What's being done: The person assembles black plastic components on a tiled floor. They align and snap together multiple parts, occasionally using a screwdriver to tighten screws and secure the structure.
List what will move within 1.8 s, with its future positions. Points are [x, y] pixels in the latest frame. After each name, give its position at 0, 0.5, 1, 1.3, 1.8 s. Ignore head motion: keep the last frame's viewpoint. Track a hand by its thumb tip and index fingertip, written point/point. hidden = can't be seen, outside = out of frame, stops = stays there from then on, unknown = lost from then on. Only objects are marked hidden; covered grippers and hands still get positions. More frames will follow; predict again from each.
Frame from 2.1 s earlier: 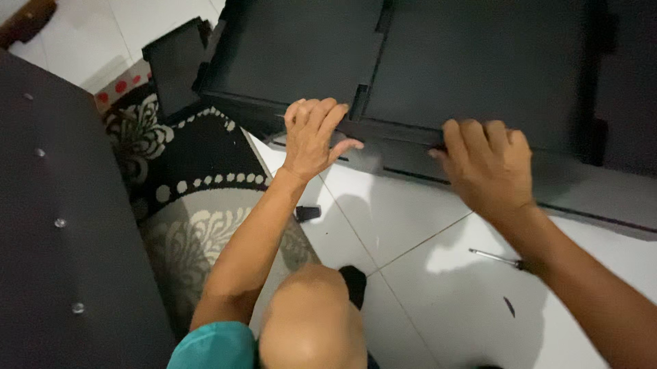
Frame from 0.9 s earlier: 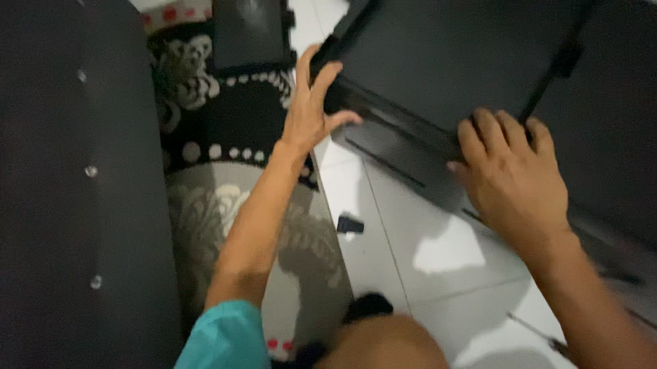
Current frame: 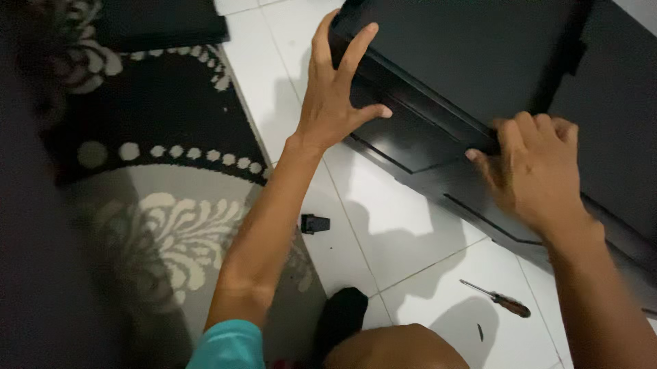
long black plastic cabinet assembly: [575, 123] [545, 102] [554, 110] [554, 100] [529, 100]
left hand: [394, 116]/[374, 35] [403, 106]/[370, 38] [407, 93]/[356, 41] [395, 82]/[345, 26] [379, 43]/[331, 7]
right hand: [471, 157]/[498, 133] [474, 145]/[498, 144] [479, 134]/[503, 147] [468, 130]/[493, 137] [417, 55]/[425, 48]

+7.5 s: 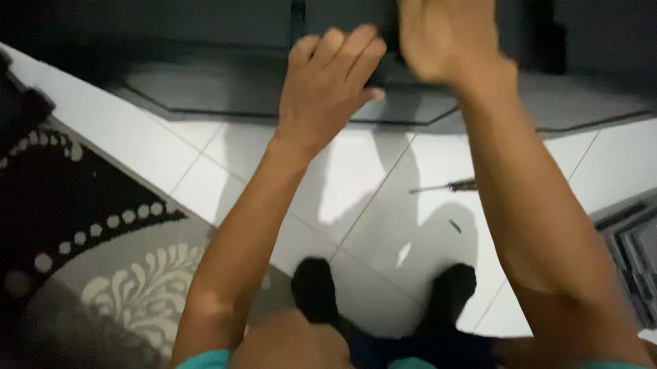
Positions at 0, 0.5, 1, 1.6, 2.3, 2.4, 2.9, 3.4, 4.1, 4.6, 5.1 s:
long black plastic cabinet assembly: [411, 41] [418, 31] [415, 26] outside [429, 5] [425, 2] outside outside outside outside outside
left hand: [378, 96]/[379, 48] [387, 91]/[384, 41] [391, 84]/[382, 35] [388, 91]/[382, 36] [429, 86]/[442, 55] [464, 77]/[477, 54] [492, 89]/[493, 46] [479, 94]/[476, 55] [543, 97]/[578, 31] [560, 88]/[598, 21] [564, 101]/[577, 72]

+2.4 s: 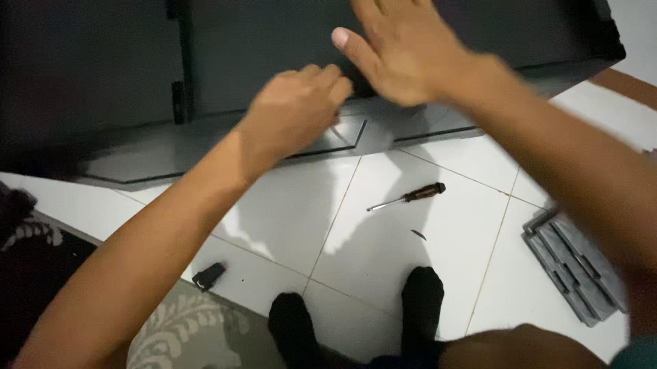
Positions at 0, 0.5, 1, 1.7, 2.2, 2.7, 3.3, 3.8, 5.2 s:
long black plastic cabinet assembly: [287, 62] [293, 53] [287, 47] [320, 26] [332, 5] [338, 24] [309, 32] [303, 21] [188, 64]
left hand: [340, 112]/[337, 94] [372, 116]/[357, 82] [364, 122]/[346, 93] [417, 114]/[424, 56] [430, 104]/[438, 46] [438, 114]/[435, 89] [441, 105]/[438, 85] [217, 69]/[179, 17] [152, 241]/[115, 232]
right hand: [341, 41]/[358, 10] [373, 37]/outside [381, 32]/outside outside outside outside [559, 20]/outside [441, 73]/[466, 25] [190, 190]/[198, 150]

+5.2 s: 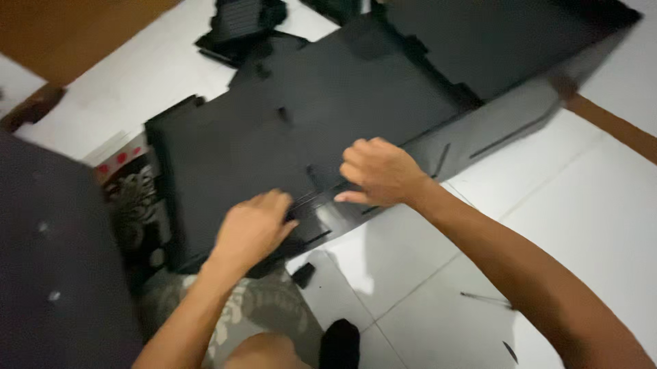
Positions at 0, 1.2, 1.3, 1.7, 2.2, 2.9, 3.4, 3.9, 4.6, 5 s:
long black plastic cabinet assembly: [380, 118] [379, 117] [368, 117] [339, 114] [372, 88] [395, 98] [410, 96] [432, 83] [430, 82] [437, 80]
left hand: [297, 224]/[282, 206] [267, 224]/[247, 210] [260, 232]/[239, 218] [269, 253]/[246, 238] [385, 211]/[372, 190] [437, 231]/[421, 217] [559, 205]/[543, 180] [569, 232]/[608, 195] outside [622, 230]/[640, 170]
right hand: [337, 201]/[355, 176] [355, 176]/[389, 131] [353, 183]/[386, 138] [341, 178]/[359, 126] [411, 163]/[424, 118] [434, 214]/[454, 166] [533, 162]/[512, 151] [571, 253]/[595, 218] [626, 233]/[641, 208] outside

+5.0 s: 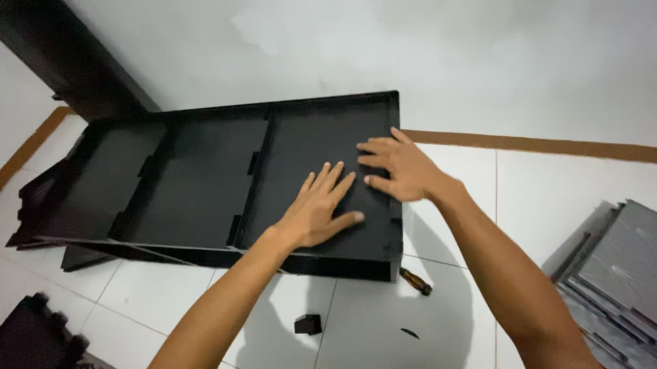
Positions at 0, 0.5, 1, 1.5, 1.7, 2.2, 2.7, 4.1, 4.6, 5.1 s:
long black plastic cabinet assembly: [200, 184] [223, 193] [212, 212] [209, 234] [184, 227] [238, 183] [264, 183] [315, 178] [340, 168] [337, 157]
left hand: [359, 217]/[348, 174] [409, 214]/[386, 165] [392, 232]/[373, 181] [338, 233]/[348, 196] [318, 208]/[325, 175] [364, 204]/[367, 176] [346, 231]/[342, 198] [83, 204]/[69, 199] [92, 186]/[87, 188] [102, 180]/[97, 181]
right hand: [369, 183]/[361, 163] [419, 153]/[407, 143] [405, 165]/[393, 154] [375, 161]/[365, 144] [360, 142]/[346, 125] [418, 128]/[412, 118] [323, 159]/[328, 143] [162, 242]/[151, 221] [165, 229]/[157, 210] [124, 219]/[103, 190]

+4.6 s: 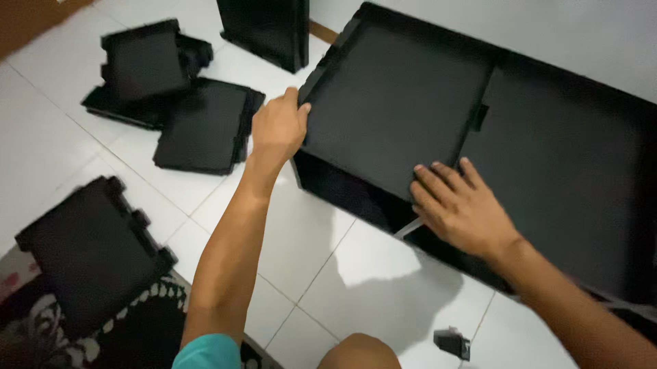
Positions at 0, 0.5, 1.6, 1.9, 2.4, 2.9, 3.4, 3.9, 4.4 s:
long black plastic cabinet assembly: [554, 190] [526, 166] [433, 149] stops
ribbed black plastic panel: [144, 62] [144, 62] [144, 62] [144, 62] [143, 59] [158, 63] outside outside outside
left hand: [309, 102]/[296, 99] [317, 96]/[304, 93] [209, 85]/[186, 65] [201, 99]/[177, 80] [180, 95]/[175, 84] [182, 85]/[181, 77] [175, 50]/[177, 45] [298, 41]/[318, 35] outside
right hand: [420, 210]/[415, 180] [356, 169]/[344, 121] [304, 133]/[283, 98] [258, 134]/[263, 118] [211, 109]/[181, 90] [212, 100]/[186, 66] [199, 65]/[180, 4] outside [362, 2]/[349, 6]

